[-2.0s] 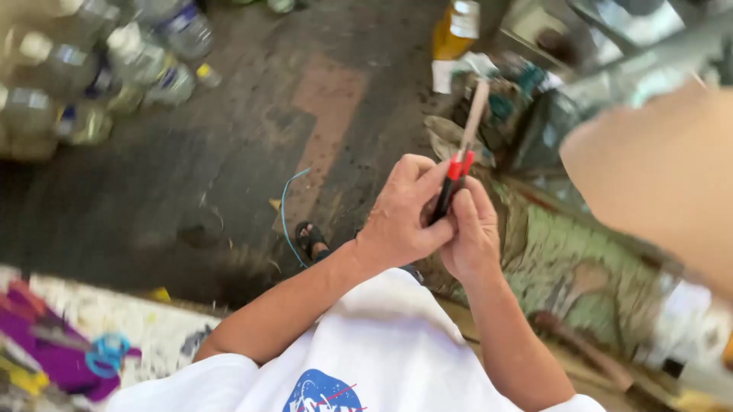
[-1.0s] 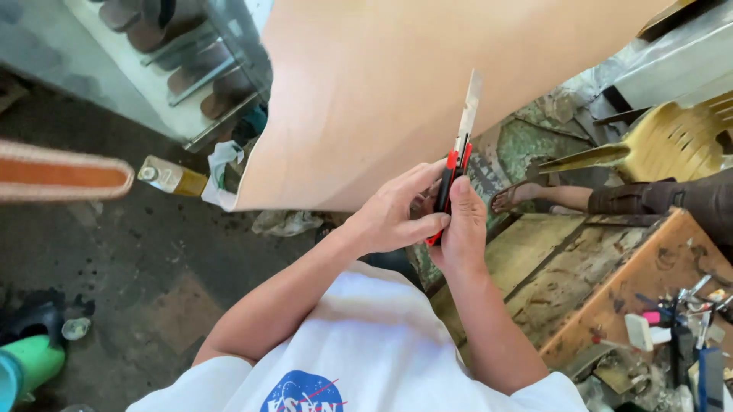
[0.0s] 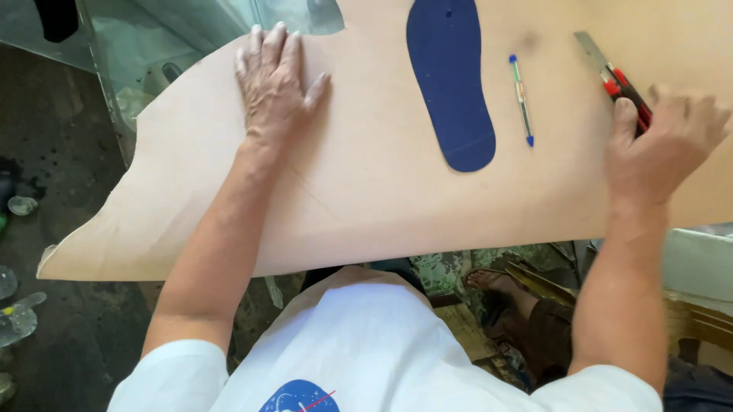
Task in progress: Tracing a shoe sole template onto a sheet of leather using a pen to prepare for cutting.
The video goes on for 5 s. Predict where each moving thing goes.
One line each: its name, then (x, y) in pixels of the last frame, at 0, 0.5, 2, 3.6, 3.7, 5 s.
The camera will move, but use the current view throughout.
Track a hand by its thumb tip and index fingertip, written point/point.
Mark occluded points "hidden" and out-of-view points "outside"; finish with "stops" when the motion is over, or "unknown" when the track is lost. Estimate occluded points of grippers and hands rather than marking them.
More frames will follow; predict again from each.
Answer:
red and black utility knife: (619, 87) (619, 155) (619, 155) hidden hidden hidden
large tan leather sheet: (424, 143) (445, 154) (455, 123) (427, 140) (427, 140) (394, 120)
blue shoe sole template: (450, 78) (450, 78) (473, 133) (482, 136) (482, 134) (475, 127)
ballpoint pen with blue ends: (521, 100) (536, 140) (508, 161) (524, 152) (522, 150) (521, 144)
left hand: (327, 79)/(296, 37) (374, 88)/(352, 62) outside unknown
right hand: (624, 93)/(653, 92) (531, 146)/(543, 137) (467, 169)/(511, 151) (474, 167)/(527, 145) (473, 167)/(523, 141) (471, 162)/(512, 140)

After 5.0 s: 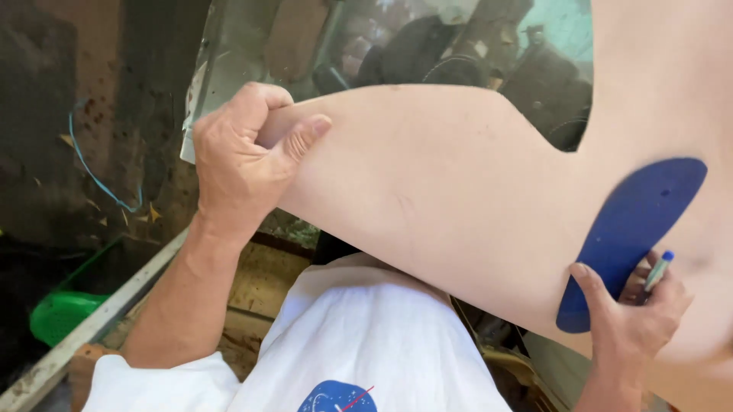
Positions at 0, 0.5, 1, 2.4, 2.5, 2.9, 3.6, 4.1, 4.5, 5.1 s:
large tan leather sheet: (555, 212) (575, 192) (554, 189) stops
blue shoe sole template: (622, 238) (672, 213) (626, 194) (458, 122) (458, 115) (477, 122) (484, 101) (468, 70) (457, 64) (463, 63)
ballpoint pen with blue ends: (654, 278) (702, 239) (648, 213) (484, 115) (480, 105) outside (609, 161) (592, 120) (591, 116) (605, 113)
left hand: (329, 120)/(288, 113) (379, 8)/outside (391, 180)/(397, 152) (376, 149)/(382, 111) (374, 149)/(382, 115) (372, 150)/(377, 130) (425, 127)/(425, 52) (423, 124)/(438, 73) (422, 130)/(422, 67) (423, 125)/(444, 84)
right hand: (581, 259)/(641, 259) (613, 231)/(676, 252) (571, 214)/(641, 205) (418, 147)/(505, 66) (416, 137)/(502, 53) (454, 32)/outside (575, 148)/(577, 179) (563, 116)/(571, 152) (560, 111)/(582, 157) (562, 111)/(572, 144)

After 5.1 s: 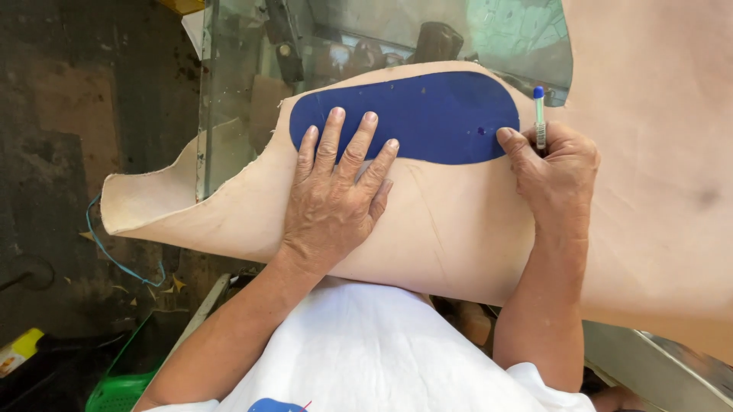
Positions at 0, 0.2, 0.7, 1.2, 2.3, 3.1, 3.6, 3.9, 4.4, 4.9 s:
ballpoint pen with blue ends: (541, 127) (542, 129) (538, 127) (536, 125) (535, 123) (534, 124) (533, 121) (546, 110) (321, 118) (305, 132)
left hand: (389, 175)/(397, 141) (391, 177)/(399, 143) (385, 174)/(393, 145) (389, 177)/(394, 144) (388, 177)/(393, 144) (385, 175)/(390, 143) (405, 169)/(393, 146) (427, 166)/(426, 130) (411, 171)/(418, 126) (405, 174)/(413, 144)
right hand: (506, 131)/(521, 157) (507, 130)/(533, 166) (503, 131)/(521, 162) (503, 127)/(526, 165) (502, 124)/(515, 161) (499, 126)/(523, 165) (499, 125)/(526, 160) (566, 67)/(538, 102) (293, 142)/(297, 138) (282, 152)/(283, 148)

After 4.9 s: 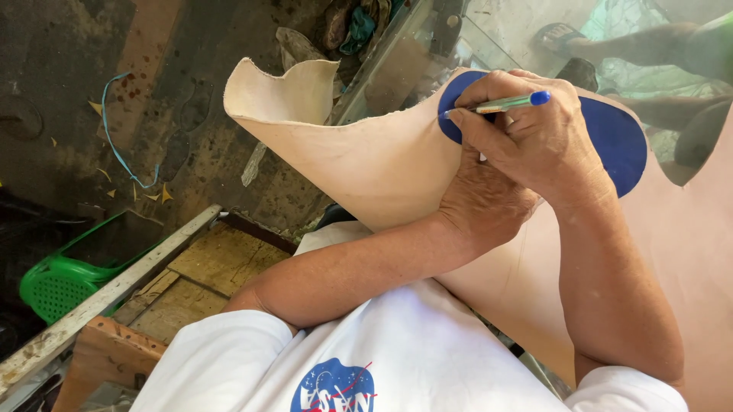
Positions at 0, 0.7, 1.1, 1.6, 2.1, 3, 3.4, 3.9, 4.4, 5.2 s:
blue shoe sole template: (546, 132) (546, 132) (546, 132) (546, 132) (546, 132) (546, 132) (546, 132) (546, 132) (551, 134) (577, 113)
ballpoint pen with blue ends: (497, 105) (535, 70) (582, 79) (703, 126) (719, 183) (592, 193) (513, 145) (595, 212) (655, 183) (718, 174)
left hand: (510, 185)/(530, 162) (527, 183)/(567, 150) (533, 174)/(566, 140) (544, 193)/(589, 168) (536, 187)/(584, 164) (574, 130)/(547, 134) (584, 107)/(566, 140) (566, 116)/(563, 139) (526, 174)/(536, 168) (469, 97)/(418, 105)
right hand: (460, 114)/(463, 111) (496, 71)/(498, 75) (543, 77)/(543, 83) (656, 116)/(656, 117) (682, 164)/(678, 168) (561, 178)/(549, 186) (479, 138)/(469, 157) (560, 190)/(527, 199) (604, 173)/(637, 181) (669, 169)/(673, 171)

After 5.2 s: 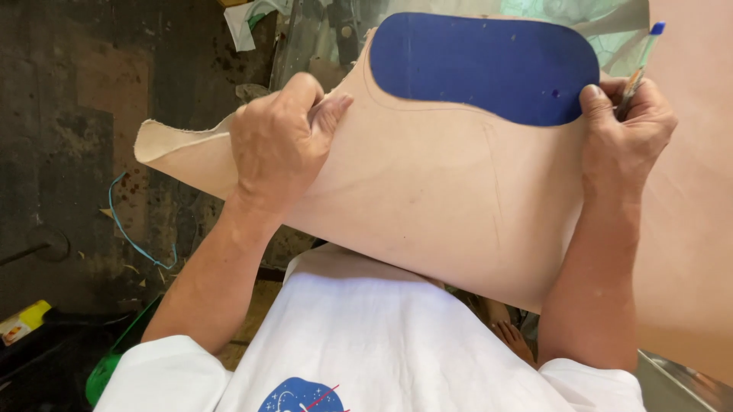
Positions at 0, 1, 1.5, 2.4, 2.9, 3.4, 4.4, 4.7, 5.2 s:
large tan leather sheet: (561, 177) (570, 159) stops
blue shoe sole template: (487, 68) (407, 134) (407, 140) (406, 139) (405, 140) (406, 139) (397, 138) (397, 138) (411, 137)
ballpoint pen with blue ends: (638, 76) (497, 183) (497, 190) (492, 193) (491, 194) (493, 194) (563, 111) (533, 114) (509, 169)
left hand: (351, 96)/(312, 119) (381, 175)/(367, 155) (385, 194)/(388, 164) (385, 189)/(392, 157) (384, 190)/(390, 158) (384, 189)/(390, 158) (418, 196)/(407, 157) (415, 198)/(405, 156) (419, 200)/(416, 156)
right hand: (591, 88)/(596, 89) (518, 158)/(492, 162) (484, 163)/(485, 152) (484, 161)/(486, 150) (483, 162)/(487, 150) (484, 162)/(488, 151) (532, 104)/(509, 119) (517, 108)/(499, 96) (496, 146)/(509, 128)

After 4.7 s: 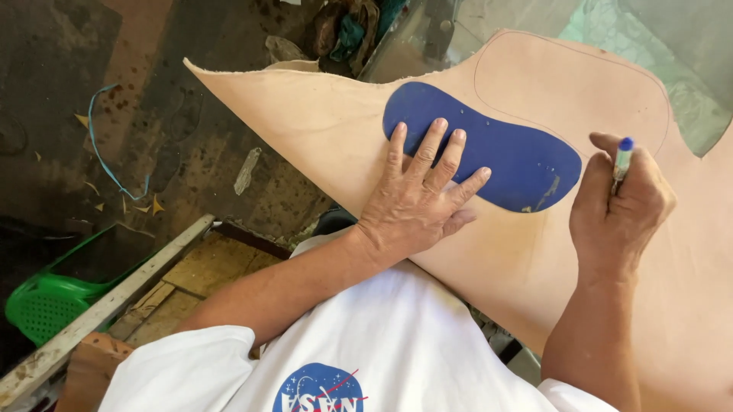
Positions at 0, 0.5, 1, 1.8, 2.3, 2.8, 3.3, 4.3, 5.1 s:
ballpoint pen with blue ends: (621, 167) (564, 208) (563, 208) (561, 212) (562, 213) (560, 213) (594, 133) (459, 81) (571, 131)
left hand: (484, 210)/(491, 168) (484, 213)/(498, 171) (476, 212)/(500, 172) (482, 213)/(502, 171) (476, 211)/(499, 173) (475, 211)/(497, 174) (490, 218)/(494, 173) (493, 222)/(507, 172) (495, 213)/(507, 165)
right hand: (608, 157)/(592, 139) (558, 184)/(580, 171) (559, 185)/(581, 173) (559, 186)/(579, 176) (560, 187)/(580, 177) (561, 186)/(579, 177) (544, 130)/(529, 131) (424, 84)/(428, 90) (541, 124)/(537, 133)

